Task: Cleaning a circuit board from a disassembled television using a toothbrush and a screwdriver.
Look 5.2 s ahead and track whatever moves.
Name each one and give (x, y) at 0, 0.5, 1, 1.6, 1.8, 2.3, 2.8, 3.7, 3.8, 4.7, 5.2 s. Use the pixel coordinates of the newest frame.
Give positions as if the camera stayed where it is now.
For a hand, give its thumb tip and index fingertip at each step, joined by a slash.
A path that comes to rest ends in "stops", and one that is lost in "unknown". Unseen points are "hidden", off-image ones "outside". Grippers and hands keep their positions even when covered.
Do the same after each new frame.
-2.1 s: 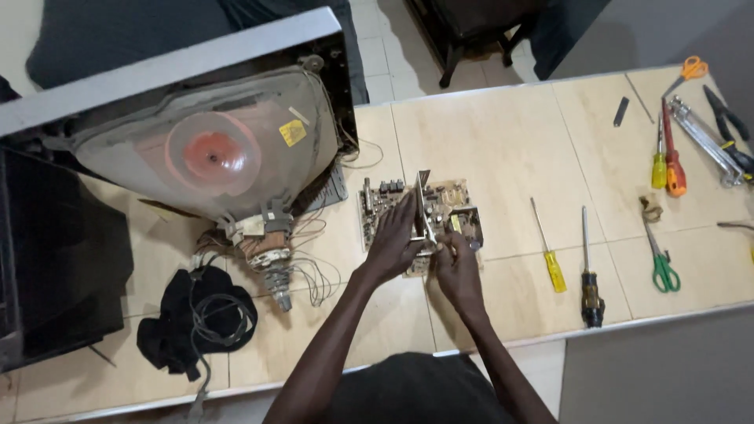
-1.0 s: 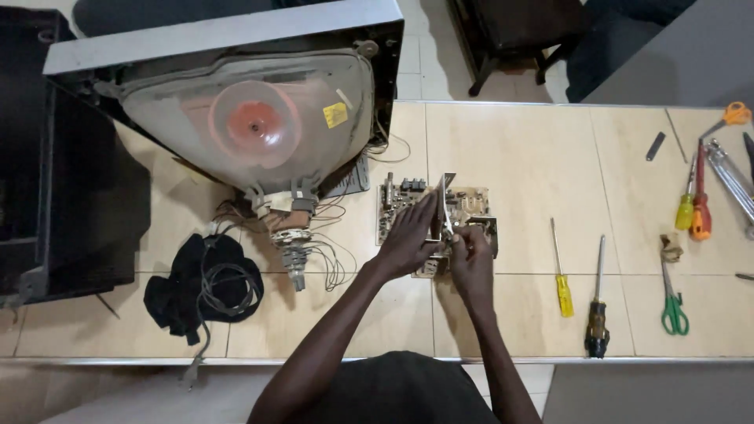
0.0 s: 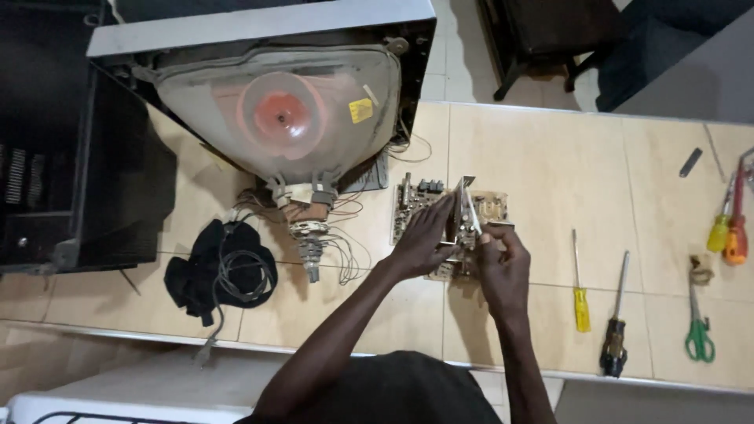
TV circuit board: (450, 226) (452, 225) (452, 226) (454, 232) (454, 235) (459, 235) (472, 226) (479, 229) (477, 226) (483, 226) (490, 226)
white and green toothbrush: (475, 219) (467, 230) (468, 223) (513, 234) (506, 236) (483, 221) (531, 221) (504, 254) (495, 252) (495, 265) (494, 259)
left hand: (460, 253)/(455, 199) (456, 253)/(456, 198) (459, 254)/(457, 198) (475, 263)/(447, 193) (448, 205)/(459, 162) (445, 218)/(452, 200) (489, 269)/(487, 229) (478, 266)/(491, 224) (477, 266)/(491, 224) (475, 262)/(489, 226) (483, 268)/(488, 216)
right hand: (488, 235)/(482, 227) (479, 242)/(473, 237) (478, 232)/(473, 226) (528, 255)/(517, 248) (509, 257)/(503, 255) (478, 237)/(482, 234) (524, 230)/(533, 217) (517, 277)/(509, 252) (505, 267)/(496, 247) (508, 288)/(501, 265) (497, 288)/(494, 265)

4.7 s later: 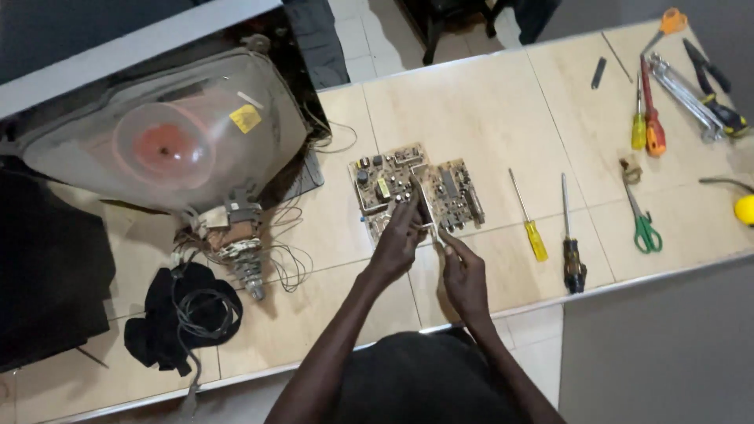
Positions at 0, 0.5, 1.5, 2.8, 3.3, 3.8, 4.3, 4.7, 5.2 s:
white and green toothbrush: (434, 230) (434, 223) (453, 203) (454, 199) (473, 241) (476, 240) (463, 240) (474, 236) (454, 225)
left hand: (418, 231)/(420, 193) (425, 235)/(416, 184) (437, 228)/(418, 181) (434, 229)/(417, 183) (434, 230)/(414, 183) (439, 229)/(414, 186) (443, 228)/(416, 183) (432, 228)/(416, 182) (439, 228)/(415, 180)
right hand: (451, 248)/(439, 227) (444, 250)/(436, 229) (462, 219)/(458, 211) (464, 216)/(459, 211) (488, 250)/(479, 242) (487, 254)/(482, 244) (473, 259)/(466, 243) (486, 250)/(480, 235) (465, 236)/(459, 229)

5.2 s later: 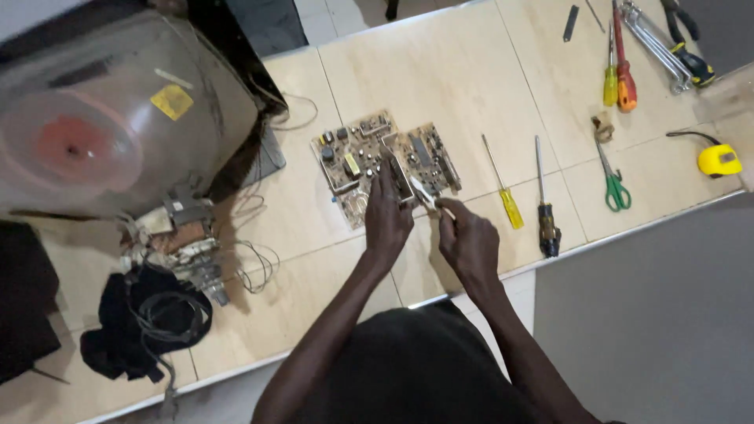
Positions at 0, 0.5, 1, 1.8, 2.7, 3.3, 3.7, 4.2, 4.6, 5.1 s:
TV circuit board: (385, 165) (385, 163) (383, 163) (387, 164) (387, 166) (382, 161) (382, 161) (391, 175) (397, 200) (392, 204)
white and green toothbrush: (431, 201) (431, 208) (455, 193) (446, 203) (440, 209) (451, 204) (434, 197) (535, 157) (467, 136) (482, 134)
left hand: (415, 205)/(386, 157) (413, 205)/(384, 157) (418, 203)/(383, 158) (420, 204)/(388, 160) (414, 206)/(385, 159) (412, 200)/(383, 155) (415, 200)/(382, 156) (407, 175)/(365, 129) (384, 179)/(370, 177) (339, 230)/(336, 212)
right hand: (443, 213)/(436, 205) (442, 222)/(437, 212) (469, 206)/(461, 195) (457, 217)/(452, 204) (454, 221)/(448, 210) (463, 216)/(457, 206) (446, 207)/(439, 197) (534, 182)/(540, 164) (464, 170)/(463, 151) (457, 167)/(464, 165)

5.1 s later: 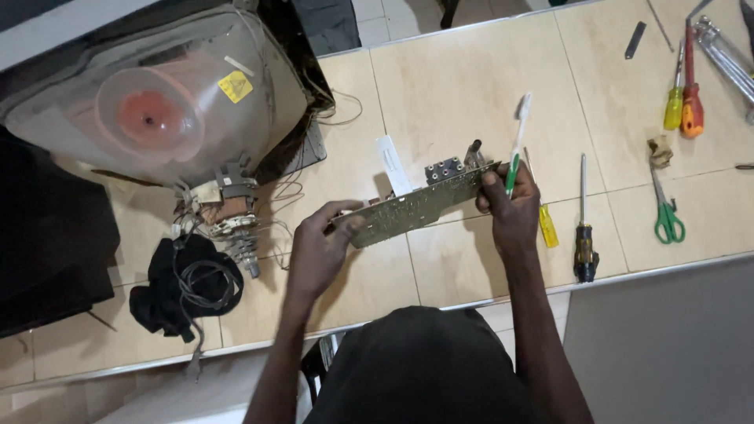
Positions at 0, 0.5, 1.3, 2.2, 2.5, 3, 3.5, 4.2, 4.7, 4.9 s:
TV circuit board: (418, 203) (428, 184) (433, 175) (392, 200) (396, 206) (393, 210) (394, 195) (383, 183) (380, 169) (383, 164)
white and green toothbrush: (518, 144) (554, 134) (563, 122) (473, 183) (461, 181) (405, 198) (402, 225) (463, 226) (424, 275) (453, 262)
left hand: (364, 220)/(363, 204) (353, 203)/(367, 199) (360, 186)/(370, 184) (307, 161)/(331, 192) (302, 169)/(328, 199) (312, 180)/(337, 204) (295, 175)/(323, 185) (278, 167)/(293, 177) (270, 171)/(282, 174) (276, 159)/(296, 163)
right hand: (489, 174)/(497, 174) (509, 166)/(515, 169) (515, 152)/(524, 158) (484, 197)/(478, 181) (479, 198)/(474, 190) (432, 200)/(427, 189) (414, 239)/(406, 223) (474, 242)/(464, 232) (449, 302)/(436, 288) (464, 285)/(457, 281)

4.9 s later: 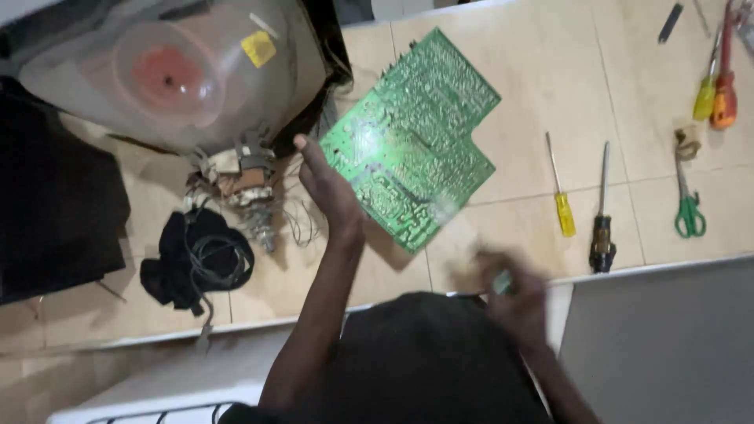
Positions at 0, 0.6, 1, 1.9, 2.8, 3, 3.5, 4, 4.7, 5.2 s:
TV circuit board: (409, 141) (439, 151) (416, 166) (420, 170) (406, 190) (413, 175) (410, 170) (408, 171) (409, 164) (457, 170)
white and green toothbrush: (474, 245) (400, 195) (402, 240) (431, 185) (478, 138) (380, 183) (392, 216) (501, 170) (566, 145) (585, 88)
left hand: (301, 129)/(317, 137) (324, 120)/(336, 125) (300, 147)/(309, 138) (314, 147)/(343, 169) (310, 153)/(349, 172) (301, 154)/(346, 169) (302, 142)/(344, 155) (297, 146)/(327, 153) (300, 146)/(334, 149) (396, 233)/(406, 200)
right hand: (485, 269)/(478, 265) (421, 220)/(414, 200) (430, 266)/(420, 251) (456, 215)/(446, 204) (492, 160)/(483, 148) (397, 250)/(408, 216) (415, 255)/(408, 236) (514, 198)/(510, 198) (585, 169)/(574, 159) (555, 115)/(538, 124)

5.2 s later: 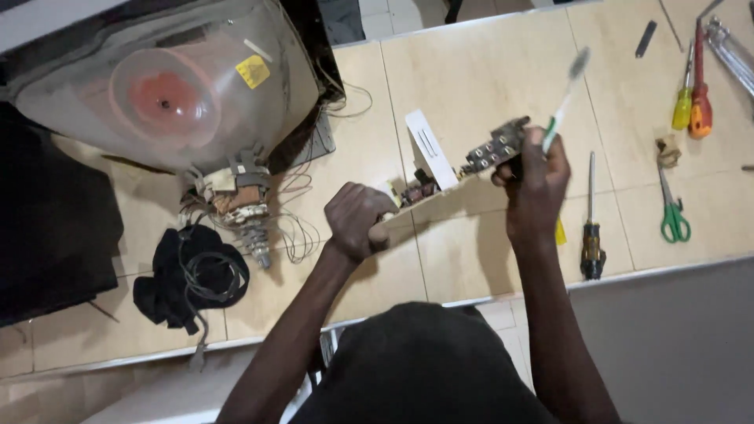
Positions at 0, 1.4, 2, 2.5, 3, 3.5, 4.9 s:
TV circuit board: (445, 183) (427, 187) (417, 185) stops
white and green toothbrush: (563, 104) (555, 173) (524, 193) (508, 213) (387, 224) (392, 194) (415, 213)
left hand: (387, 245)/(397, 213) (350, 195)/(377, 199) (345, 217)/(364, 207) (343, 204)/(337, 186) (389, 208)/(377, 148) (392, 198)/(386, 164) (400, 204)/(384, 168)
right hand: (536, 129)/(522, 137) (515, 183)/(512, 197) (508, 209)/(492, 204) (514, 232)/(490, 239) (405, 254)/(394, 227) (400, 216)/(394, 191) (431, 248)/(424, 216)

